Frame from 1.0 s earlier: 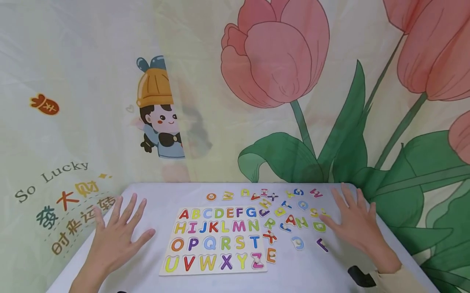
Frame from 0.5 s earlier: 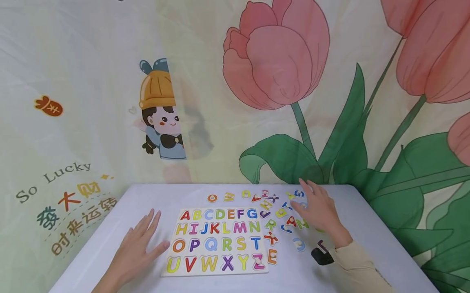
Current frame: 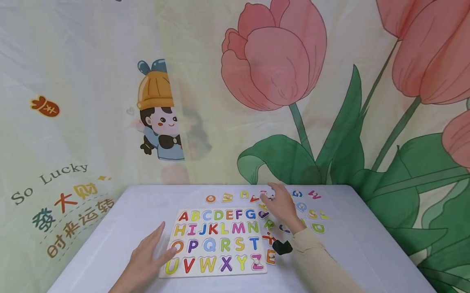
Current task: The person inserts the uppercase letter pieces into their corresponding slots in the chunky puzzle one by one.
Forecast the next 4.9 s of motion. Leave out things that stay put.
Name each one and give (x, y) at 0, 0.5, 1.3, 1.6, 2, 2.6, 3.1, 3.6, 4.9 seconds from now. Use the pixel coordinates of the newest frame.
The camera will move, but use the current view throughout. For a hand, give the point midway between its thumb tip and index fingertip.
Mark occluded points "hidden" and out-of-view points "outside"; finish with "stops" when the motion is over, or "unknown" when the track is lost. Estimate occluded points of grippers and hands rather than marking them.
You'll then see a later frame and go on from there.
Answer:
orange letter O piece: (211, 198) (211, 198) (211, 198) (210, 198) (209, 198) (208, 199) (208, 202) (207, 203) (202, 213)
left hand: (168, 238) (172, 250) (172, 257) stops
right hand: (264, 190) (233, 190) (210, 196) (208, 197) (208, 199) (206, 199) (205, 203) (206, 201) (198, 213)

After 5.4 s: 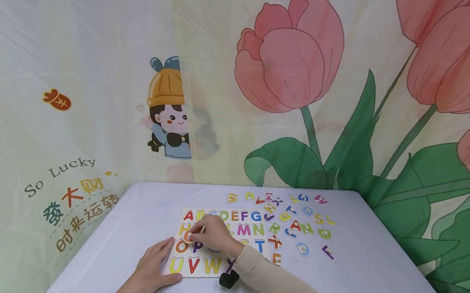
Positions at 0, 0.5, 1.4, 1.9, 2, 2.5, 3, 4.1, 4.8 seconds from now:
orange letter O piece: (189, 237) (181, 246) stops
yellow letter W piece: (232, 198) (232, 198) (232, 198) (232, 198) (232, 198) (232, 198) (232, 197) (233, 197) (232, 215)
right hand: (187, 237) (179, 247) (178, 245) (216, 207) (222, 203) (235, 197) (233, 196) (232, 197) (230, 215)

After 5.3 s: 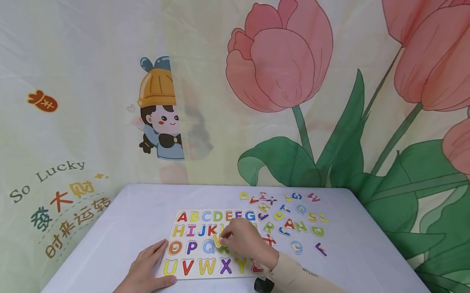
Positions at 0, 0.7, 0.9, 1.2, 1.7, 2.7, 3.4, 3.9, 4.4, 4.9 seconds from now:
yellow letter W piece: (219, 240) (205, 265) (204, 266) (203, 266) (203, 267) (207, 266) stops
right hand: (217, 243) (204, 267) (202, 268) (202, 269) (201, 269) (237, 211) (244, 193) (242, 195) (241, 196) (239, 200)

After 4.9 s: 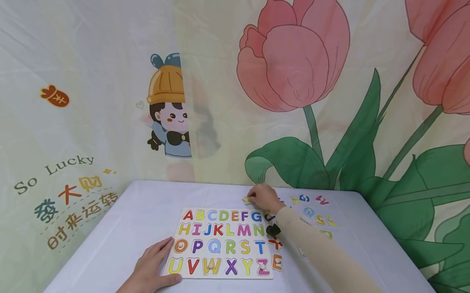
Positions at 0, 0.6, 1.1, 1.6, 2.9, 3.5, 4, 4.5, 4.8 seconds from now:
yellow letter U piece: (248, 200) (246, 202) (247, 203) (246, 203) (221, 237) (190, 255) (178, 263) (174, 265) (173, 264)
right hand: (245, 200) (245, 201) (245, 202) (244, 203) (220, 236) (189, 254) (177, 262) (173, 264) (171, 265)

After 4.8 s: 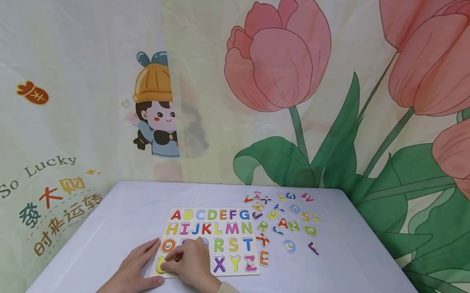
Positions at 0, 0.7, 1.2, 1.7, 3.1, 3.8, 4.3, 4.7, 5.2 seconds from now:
red letter V piece: (248, 199) (248, 199) (248, 199) (248, 199) (244, 198) (212, 231) (191, 254) (180, 263) (179, 265)
right hand: (159, 265) (156, 266) (162, 264) (227, 217) (242, 199) (209, 230) (188, 254) (178, 262) (175, 265)

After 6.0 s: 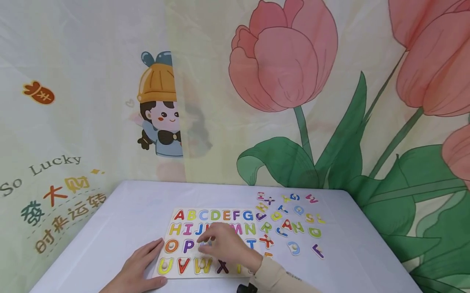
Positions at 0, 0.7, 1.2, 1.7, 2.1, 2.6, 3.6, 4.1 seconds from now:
pink letter I piece: (261, 196) (261, 196) (261, 196) (258, 196) (251, 199) (250, 200) (250, 200) (245, 203)
right hand: (195, 248) (258, 197) (260, 196) (256, 196) (251, 198) (249, 201) (248, 200) (242, 203)

